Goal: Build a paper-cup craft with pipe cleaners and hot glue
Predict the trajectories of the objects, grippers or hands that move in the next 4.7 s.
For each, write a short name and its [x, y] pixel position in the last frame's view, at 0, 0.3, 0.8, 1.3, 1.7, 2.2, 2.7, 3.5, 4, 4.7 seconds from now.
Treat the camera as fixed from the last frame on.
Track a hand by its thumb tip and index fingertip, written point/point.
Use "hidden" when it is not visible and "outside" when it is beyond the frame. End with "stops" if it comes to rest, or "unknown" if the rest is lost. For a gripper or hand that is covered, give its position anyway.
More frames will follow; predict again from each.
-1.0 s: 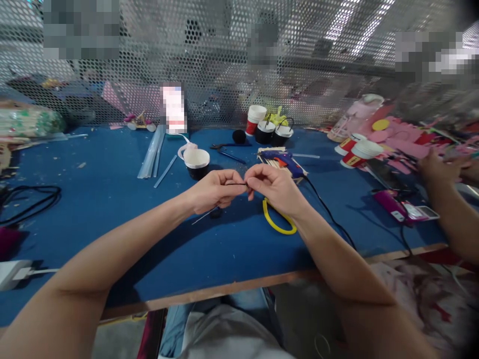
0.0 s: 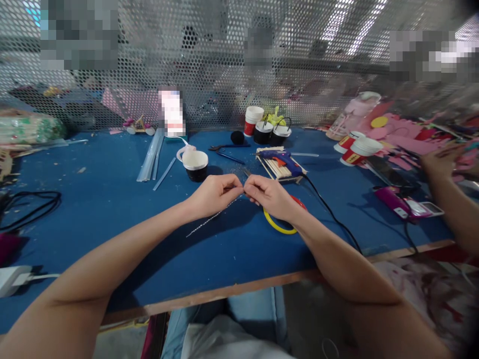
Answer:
thin metal wire with black wrapping: [217, 213] [215, 207] [219, 215] [227, 213] [231, 215] [227, 212] [222, 217] [227, 206] [227, 212] [232, 215]
left hand: [244, 189]/[241, 195] [246, 190]/[239, 197] [245, 200]/[237, 200] [246, 192]/[237, 197] [247, 195]/[234, 200] [246, 191]/[238, 195] [243, 192]/[238, 197] [245, 194]/[238, 196] [246, 196]/[237, 197] [248, 196]/[238, 198]
right hand: [245, 186]/[250, 196] [245, 187]/[249, 198] [243, 190]/[247, 200] [242, 186]/[244, 193] [240, 186]/[247, 197] [242, 186]/[245, 190] [242, 188]/[246, 194] [246, 182]/[242, 188] [241, 187]/[247, 194] [241, 188]/[244, 192]

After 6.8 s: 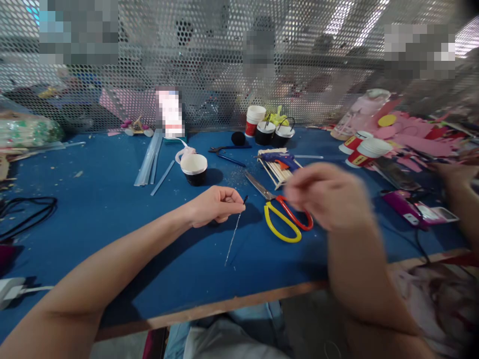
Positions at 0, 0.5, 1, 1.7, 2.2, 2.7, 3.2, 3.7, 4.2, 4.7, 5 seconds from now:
thin metal wire with black wrapping: [237, 225] [230, 225] [236, 226] [235, 225] [240, 225] [239, 230] [243, 228] [235, 223] [230, 220] [234, 229] [232, 227]
left hand: [247, 207]/[238, 208] [248, 209]/[240, 210] [249, 205]/[238, 208] [250, 209]/[238, 208] [252, 208]/[239, 209] [252, 209]/[241, 209] [254, 207]/[243, 209] [249, 207]/[239, 209] [237, 200]/[227, 202] [240, 209]/[234, 209] [240, 209]/[234, 210]

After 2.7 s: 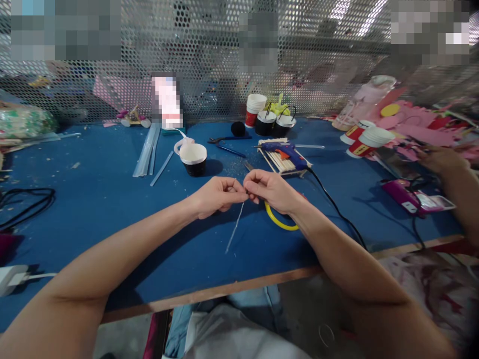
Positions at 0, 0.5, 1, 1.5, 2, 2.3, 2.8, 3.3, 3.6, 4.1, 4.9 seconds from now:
thin metal wire with black wrapping: [239, 217] [243, 215] [235, 211] [229, 208] [234, 217] [232, 215] [232, 215] [231, 217] [231, 219] [229, 214] [232, 218]
left hand: [252, 196]/[240, 197] [254, 195]/[243, 196] [248, 195]/[239, 197] [237, 188]/[227, 191] [240, 196]/[233, 197] [240, 196]/[234, 198] [245, 194]/[233, 199] [243, 196]/[232, 200] [245, 198]/[234, 201] [240, 199]/[235, 202] [244, 198]/[233, 200]
right hand: [244, 184]/[247, 188] [244, 180]/[249, 186] [238, 183]/[245, 188] [231, 177]/[232, 182] [236, 184]/[239, 188] [236, 184]/[241, 190] [235, 187]/[238, 189] [234, 186]/[242, 191] stops

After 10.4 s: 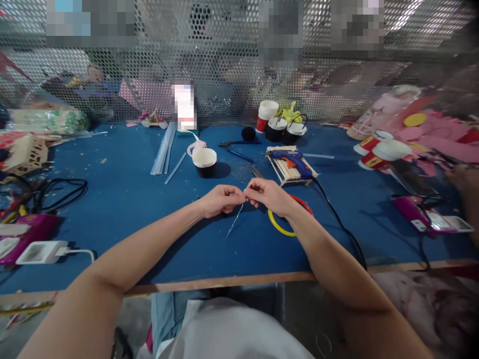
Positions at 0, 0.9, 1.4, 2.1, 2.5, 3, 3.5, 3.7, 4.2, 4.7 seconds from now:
thin metal wire with black wrapping: [240, 209] [230, 208] [229, 213] [231, 215] [229, 216] [230, 216] [230, 213] [229, 213] [233, 218] [232, 216]
left hand: [247, 199]/[242, 202] [240, 197]/[231, 199] [236, 200]/[230, 203] [236, 202]/[229, 206] [237, 204]/[229, 207] stops
right hand: [242, 192]/[248, 196] [231, 186]/[238, 191] [227, 188]/[237, 195] [229, 192]/[239, 198] [230, 194]/[237, 198] [229, 193]/[238, 199] [229, 196]/[235, 198] [228, 194]/[238, 199] [230, 195]/[233, 198] [227, 195]/[240, 201]

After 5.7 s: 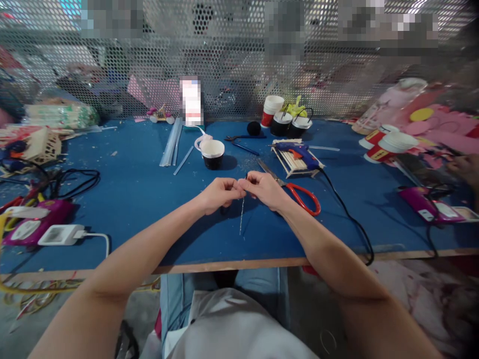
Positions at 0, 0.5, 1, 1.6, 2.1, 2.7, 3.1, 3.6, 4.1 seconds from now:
thin metal wire with black wrapping: [243, 202] [239, 199] [239, 199] [238, 197] [239, 193] [240, 189] [238, 191] [235, 194] [237, 195]
left hand: [249, 192]/[240, 195] [246, 192]/[240, 194] [245, 191]/[236, 196] [247, 189]/[236, 194] [246, 186]/[238, 190] [247, 183]/[239, 186] [245, 183]/[232, 186] [243, 186]/[235, 189] [244, 185]/[235, 189]
right hand: [239, 181]/[248, 188] [240, 181]/[249, 187] [238, 181]/[248, 188] [239, 182]/[246, 187] [241, 176]/[243, 180] [240, 172]/[250, 180] [237, 177]/[236, 175] [234, 175]/[242, 182] [237, 174]/[242, 180]

